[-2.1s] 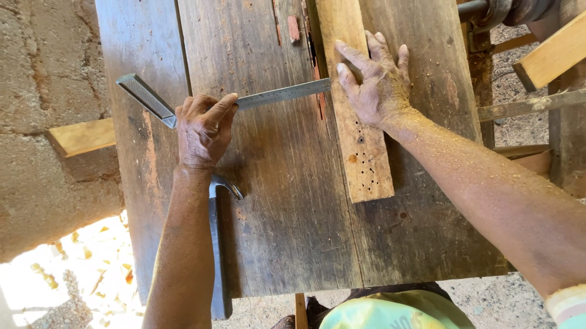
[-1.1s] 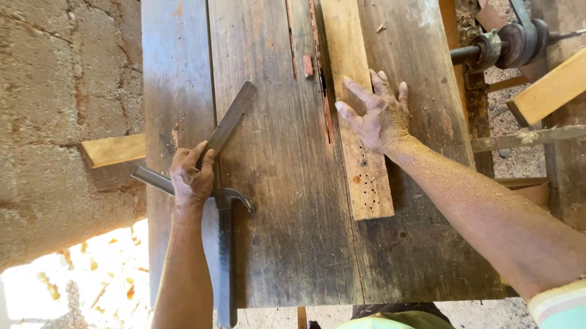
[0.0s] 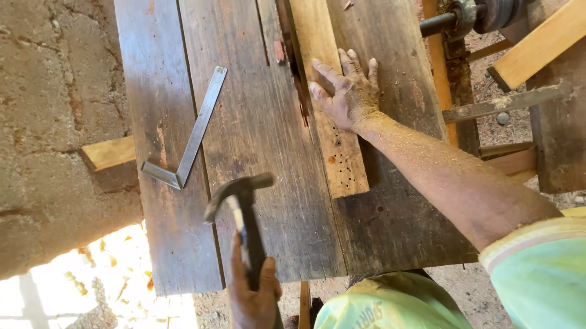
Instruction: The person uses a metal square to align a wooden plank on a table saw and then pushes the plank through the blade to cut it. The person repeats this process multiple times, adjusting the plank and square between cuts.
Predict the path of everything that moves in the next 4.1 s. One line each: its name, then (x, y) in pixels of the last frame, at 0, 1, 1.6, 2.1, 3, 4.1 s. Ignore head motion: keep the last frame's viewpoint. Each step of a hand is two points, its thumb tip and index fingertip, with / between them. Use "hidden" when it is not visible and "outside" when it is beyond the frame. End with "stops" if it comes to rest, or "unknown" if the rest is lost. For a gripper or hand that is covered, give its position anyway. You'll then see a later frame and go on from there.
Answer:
claw hammer: (250, 233) (331, 187) (334, 182) (322, 200) (332, 187) (246, 255)
left hand: (269, 259)/(244, 236) (329, 232)/(322, 196) (328, 230)/(318, 197) (329, 237)/(314, 210) (327, 232)/(319, 199) (264, 261)/(241, 249)
right hand: (312, 86)/(319, 60) (315, 88)/(321, 62) (316, 86)/(322, 60) (316, 85)/(322, 61) (315, 87)/(321, 61) (335, 98)/(334, 77)

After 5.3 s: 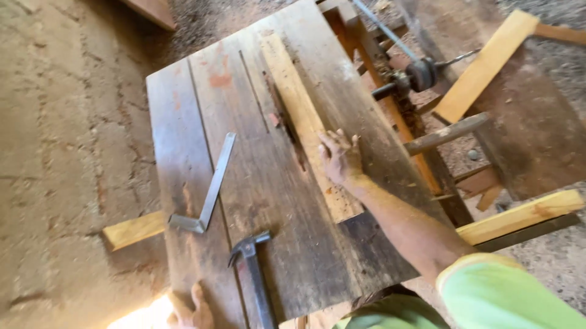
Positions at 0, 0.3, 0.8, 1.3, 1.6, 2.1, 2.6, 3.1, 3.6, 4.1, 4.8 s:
metal try square: (213, 192) (213, 192) (213, 192) (213, 192) (213, 192) (213, 192) (216, 180) (235, 167) (228, 168) (238, 157) (239, 157)
left hand: (197, 291)/(168, 296) (212, 287)/(185, 290) (222, 270)/(191, 269) (271, 272)/(244, 254) (258, 270)/(230, 262) (221, 204)/(195, 191) (210, 191)/(208, 185) (235, 173)/(233, 161) (229, 174)/(225, 161) (233, 162)/(232, 151) (237, 162)/(235, 150)
right hand: (322, 144)/(321, 130) (327, 154)/(327, 140) (329, 190)/(334, 164) (333, 198)/(343, 169) (336, 195)/(341, 168) (348, 175)/(349, 159) (340, 157)/(340, 145) (338, 153)/(339, 141) (417, 91)/(418, 76) (396, 103)/(387, 88) (399, 99)/(393, 85)

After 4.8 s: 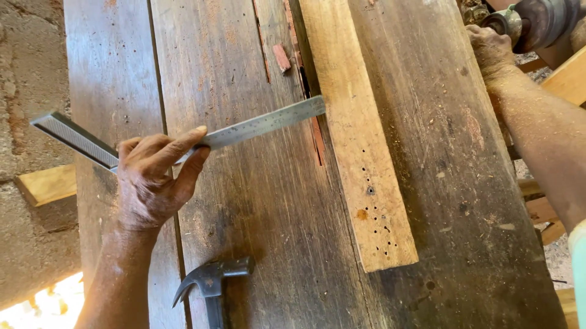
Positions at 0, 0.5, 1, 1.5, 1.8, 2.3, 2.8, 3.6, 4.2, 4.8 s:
metal try square: (209, 142) (214, 144) (212, 139) (217, 143) (221, 141) (226, 153) (231, 157) stops
left hand: (205, 150)/(201, 129) (209, 155)/(207, 137) (208, 149)/(205, 129) (211, 153)/(209, 133) (214, 152)/(212, 133) (219, 163)/(218, 143) (222, 166)/(222, 147) (223, 167)/(224, 146) stops
right hand: (462, 57)/(460, 33) (453, 53)/(459, 37) (458, 62)/(450, 32) (459, 74)/(450, 39) (441, 96)/(432, 61) (427, 139)/(418, 109) (413, 151)/(403, 123) (385, 164)/(376, 138) (380, 155)/(370, 131) (381, 122)/(371, 96)

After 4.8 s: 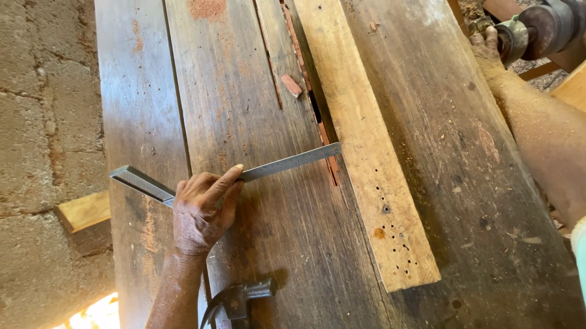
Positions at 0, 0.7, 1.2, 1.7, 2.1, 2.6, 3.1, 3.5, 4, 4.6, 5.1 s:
metal try square: (245, 175) (239, 195) (180, 196) (193, 169) (192, 160) (182, 78) (210, 40) (213, 36) (216, 33) stops
left hand: (238, 187)/(239, 166) (228, 208)/(230, 187) (182, 205)/(168, 188) (193, 179)/(181, 165) (196, 169)/(181, 157) (189, 83)/(175, 69) (216, 46)/(206, 31) (216, 44)/(208, 28) (216, 41)/(208, 25) (219, 40)/(211, 20) (219, 40)/(214, 24)
right hand: (388, 132)/(376, 108) (444, 65)/(432, 46) (342, 77)/(360, 33) (312, 96)/(346, 36) (312, 89)/(338, 24) (308, 73)/(335, 8) (308, 70)/(337, 4) stops

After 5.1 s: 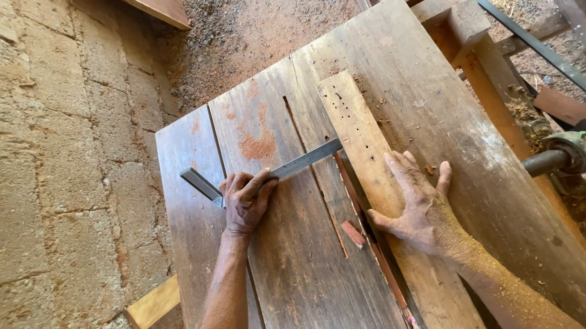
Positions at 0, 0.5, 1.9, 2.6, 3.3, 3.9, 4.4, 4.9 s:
metal try square: (274, 174) (274, 172) (275, 172) (276, 171) (250, 206) (250, 281) stops
left hand: (274, 183)/(269, 171) (275, 181)/(268, 169) (275, 181)/(270, 167) (276, 181)/(270, 168) (257, 214)/(246, 202) unknown
right hand: (371, 216)/(392, 155) (372, 217)/(393, 154) (378, 196)/(394, 152) (383, 188)/(391, 151) (385, 190)/(391, 154) (383, 195)/(390, 158) (383, 189)/(392, 154) (381, 190)/(389, 156)

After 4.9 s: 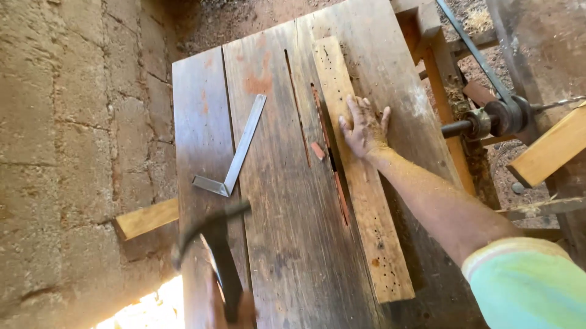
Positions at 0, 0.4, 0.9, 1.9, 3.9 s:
claw hammer: (223, 260) (278, 68) (303, 36) (303, 1) (269, 249)
left hand: (242, 279)/(207, 260) (277, 112)/(259, 85) (299, 80)/(289, 55) (296, 63)/(285, 30) (241, 226)/(215, 210)
right hand: (342, 118)/(352, 96) (343, 120)/(352, 97) (343, 119)/(352, 97) (344, 119)/(354, 96) (336, 133)/(357, 97)

